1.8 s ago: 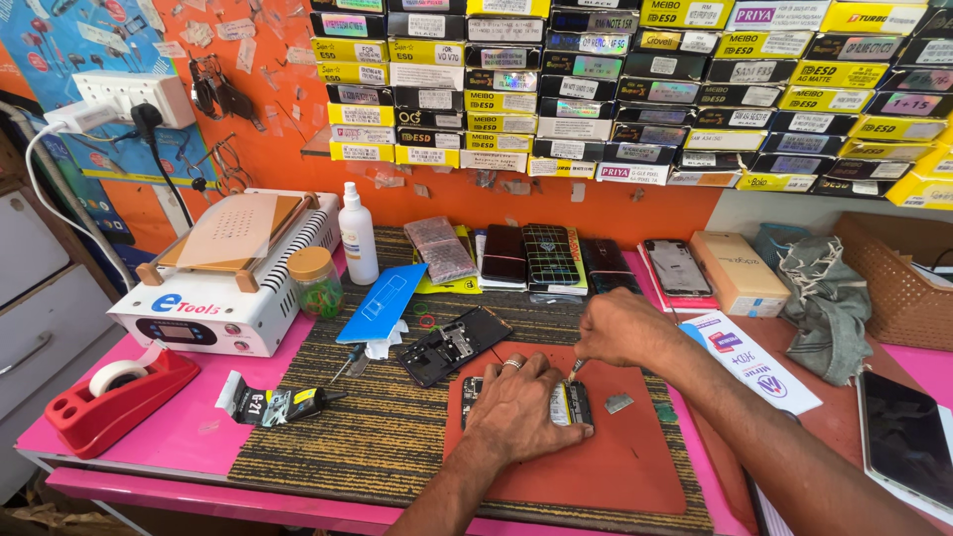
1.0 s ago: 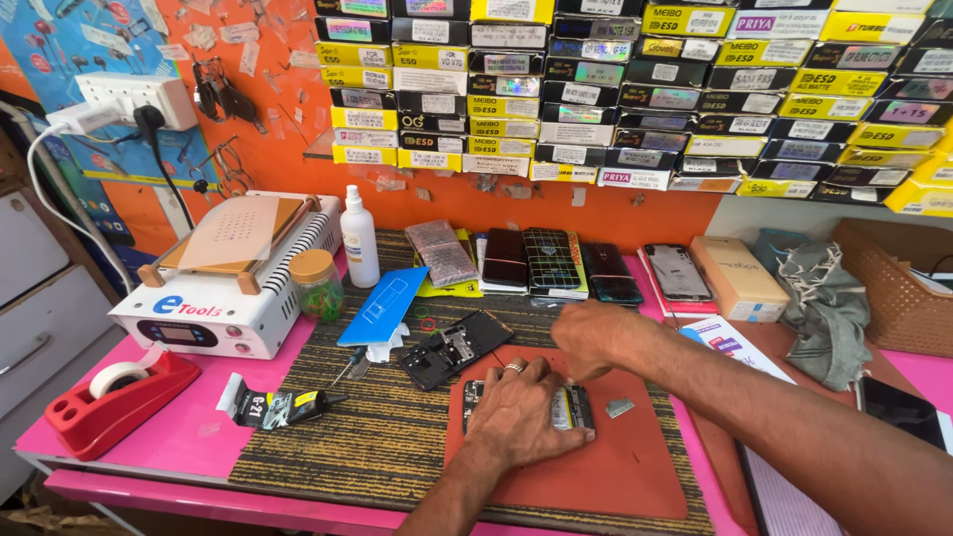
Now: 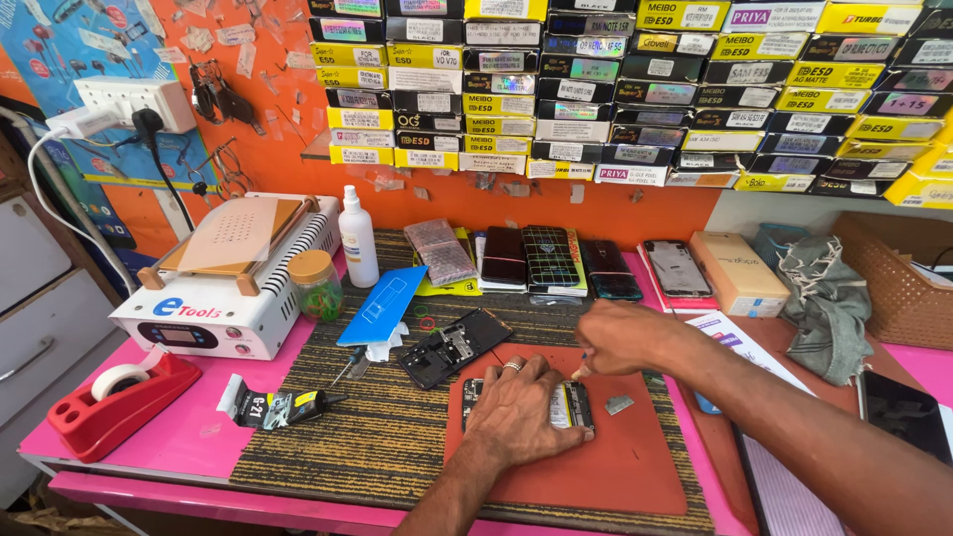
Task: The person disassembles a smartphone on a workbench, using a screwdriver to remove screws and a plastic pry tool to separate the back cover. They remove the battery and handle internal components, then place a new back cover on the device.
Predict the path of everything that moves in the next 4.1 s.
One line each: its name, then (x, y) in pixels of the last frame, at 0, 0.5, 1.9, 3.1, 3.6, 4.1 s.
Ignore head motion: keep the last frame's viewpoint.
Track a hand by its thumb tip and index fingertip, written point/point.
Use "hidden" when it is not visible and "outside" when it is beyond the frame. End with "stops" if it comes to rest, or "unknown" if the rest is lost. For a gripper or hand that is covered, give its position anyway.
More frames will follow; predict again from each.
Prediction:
thin metal screwdriver: (578, 372) (615, 374) hidden hidden hidden hidden
small black speaker module: (582, 405) (582, 405) (584, 409) (584, 411) (584, 395) (593, 371)
left hand: (587, 444)/(556, 384) (569, 389)/(571, 382) (555, 385)/(568, 379) stops
right hand: (582, 375)/(609, 352) (631, 394)/(612, 360) (590, 448)/(584, 384) (586, 444)/(583, 388) (596, 401)/(584, 386) (594, 382)/(591, 377)

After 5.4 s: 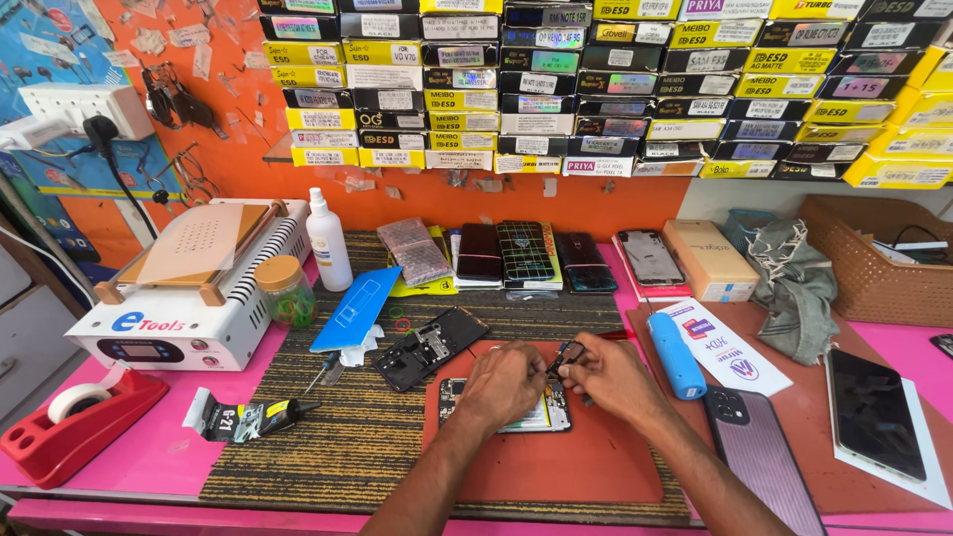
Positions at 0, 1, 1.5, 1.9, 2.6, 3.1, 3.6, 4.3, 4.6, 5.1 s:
opened smartphone body with battery: (503, 405) (503, 406) (504, 405) (504, 405) (504, 405) (504, 405) (506, 404) (534, 391) (534, 397) (537, 408)
small black speaker module: (567, 356) (573, 359) (572, 359) (585, 355) (583, 366) (595, 367) stops
left hand: (539, 375)/(538, 372) (537, 369)/(541, 368) (542, 370)/(540, 364) (509, 339)/(512, 338) (537, 376)/(538, 369) (547, 373)/(547, 373) (526, 446)/(510, 389) (555, 352)/(537, 381) (556, 363)/(532, 393) (564, 381)/(534, 407)
right hand: (563, 367)/(568, 366) (566, 369)/(564, 359) (565, 368)/(562, 359) (575, 362)/(573, 354) (603, 381)/(572, 347) (615, 375)/(593, 345) (616, 366)/(598, 341) (545, 423)/(533, 388) (554, 433)/(536, 397) (552, 442)/(535, 396)

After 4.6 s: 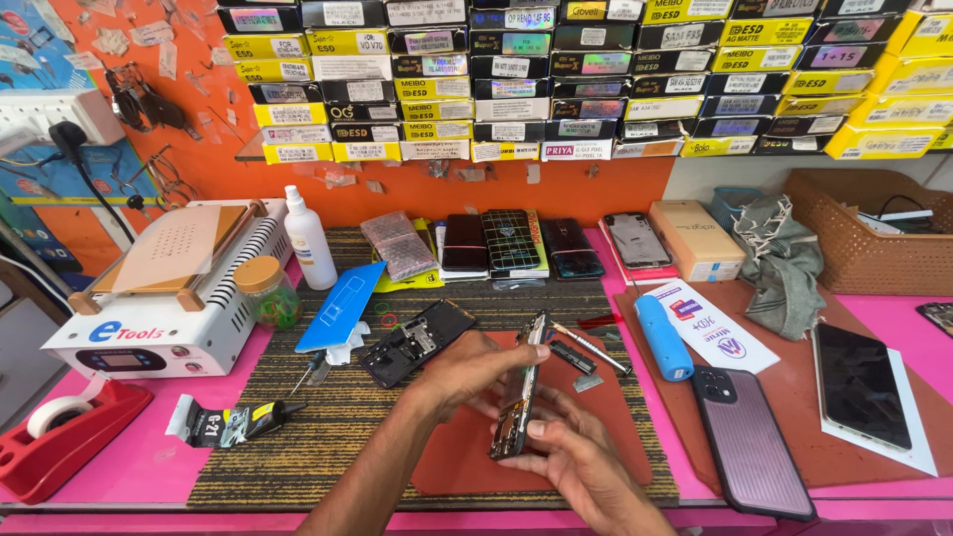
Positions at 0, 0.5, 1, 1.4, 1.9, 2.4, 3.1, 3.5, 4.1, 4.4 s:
opened smartphone body with battery: (521, 387) (524, 398) (524, 399) (522, 408) (508, 386) (491, 380) (485, 384) (490, 394) stops
gold-backed display panel marked MOVE: (530, 390) (534, 399) (534, 402) (533, 404) (532, 406) (543, 398) (590, 368) (738, 317) (676, 299) (724, 328)
left hand: (541, 352)/(519, 383) (549, 370)/(522, 397) (551, 371)/(522, 397) (554, 383)/(526, 397) (522, 354)/(519, 388) (504, 354)/(518, 359) (498, 363)/(510, 357) (506, 383)/(518, 348) (468, 342)/(465, 314) (355, 310)/(344, 299)
right hand: (541, 422)/(524, 387) (538, 431)/(523, 387) (542, 424)/(521, 391) (543, 434)/(527, 388) (535, 430)/(536, 388) (542, 419)/(557, 375) (591, 387)/(608, 349) (757, 316)/(760, 303) (693, 314)/(690, 294) (598, 361)/(598, 344)

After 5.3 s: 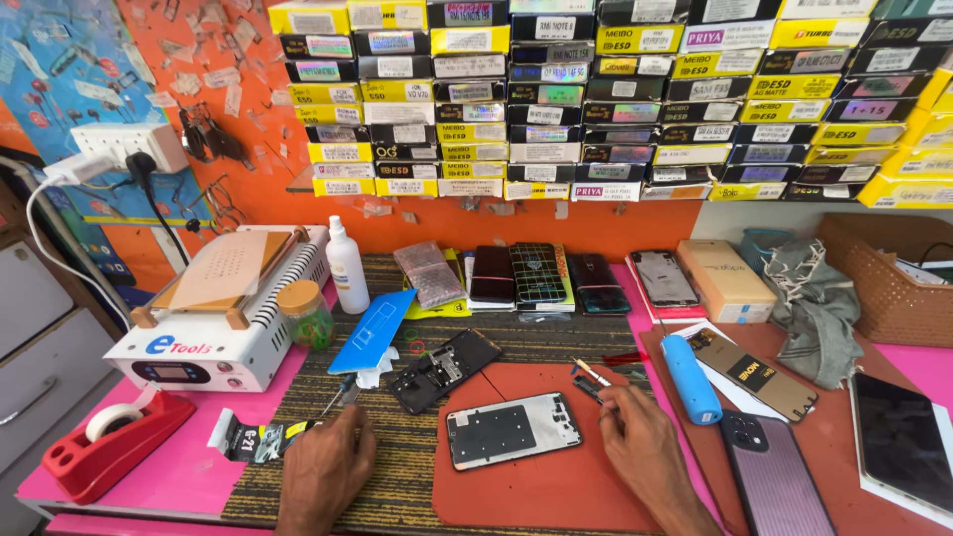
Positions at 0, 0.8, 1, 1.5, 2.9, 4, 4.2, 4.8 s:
blue paper sleeve: (372, 332) (372, 332) (372, 332) (372, 332) (381, 314) (321, 300) (348, 362) (339, 406)
new phone panel with blue tape: hidden hidden hidden hidden hidden (513, 427) (546, 423) (660, 450)
left hand: (369, 425)/(357, 426) (365, 431)/(358, 423) (366, 432)/(357, 425) (368, 432)/(362, 423) (391, 335)/(378, 355) (344, 278)/(324, 243) (398, 387)/(346, 314) (518, 443)/(505, 407)
right hand: (606, 411)/(605, 394) (602, 413)/(601, 400) (602, 413)/(601, 400) (603, 413)/(601, 396) (609, 406)/(611, 389) (561, 444)/(559, 424) (596, 438)/(602, 412) (710, 412)/(655, 391)

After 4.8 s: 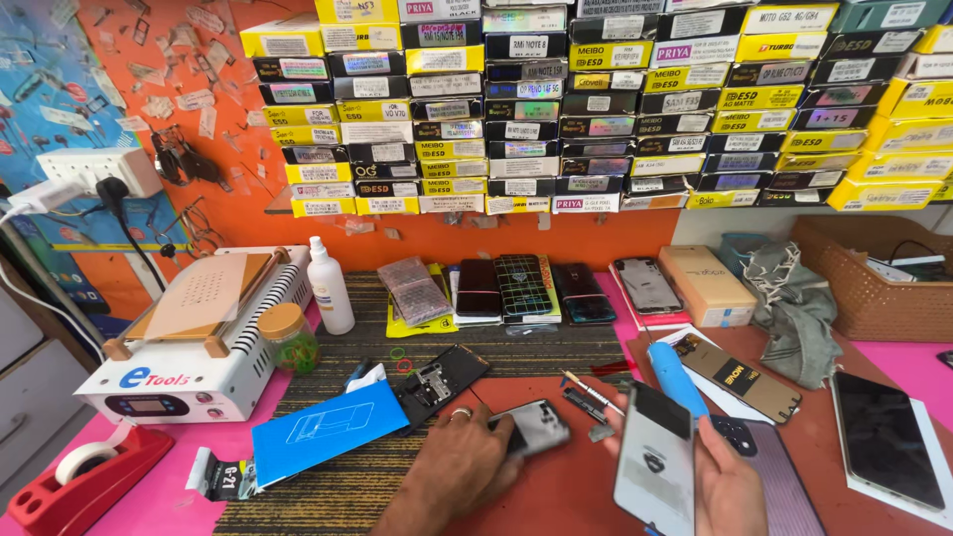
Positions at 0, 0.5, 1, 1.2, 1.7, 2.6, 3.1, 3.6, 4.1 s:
opened smartphone body with battery: (509, 438) (507, 434) (529, 446) (514, 435) (543, 452) (543, 452) (557, 452) (513, 434) (534, 484)
new phone panel with blue tape: (657, 462) (673, 452) (607, 468) (583, 479) (597, 501) (548, 517) (605, 495) (674, 468) (665, 400)
left hand: (515, 460)/(501, 423) (490, 413)/(494, 419) (527, 460)/(521, 447) (539, 467)/(525, 464) (533, 486)/(543, 487) (478, 468)/(479, 474) (555, 494)/(546, 424) (507, 425)/(495, 407) (575, 495)/(573, 482)
right hand: (704, 422)/(650, 401) (710, 401)/(657, 389) (615, 449)/(607, 421) (596, 465)/(587, 427) (581, 485)/(559, 455) (558, 532)/(529, 493) outside (677, 497)/(660, 476) (668, 417)/(651, 400)

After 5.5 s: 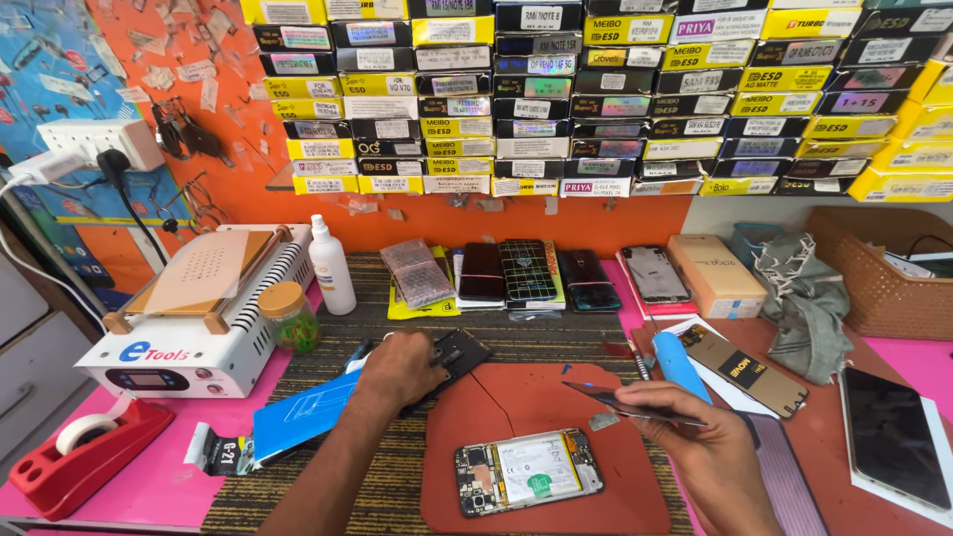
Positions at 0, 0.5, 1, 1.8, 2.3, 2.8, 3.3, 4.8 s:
new phone panel with blue tape: (634, 408) (568, 421) (515, 408) stops
left hand: (443, 378)/(426, 363) (523, 404)/(530, 391) (480, 396)/(475, 381) stops
right hand: (642, 426)/(629, 405) (634, 386)/(593, 378) (575, 405)/(570, 373) (576, 432)/(576, 401) stops

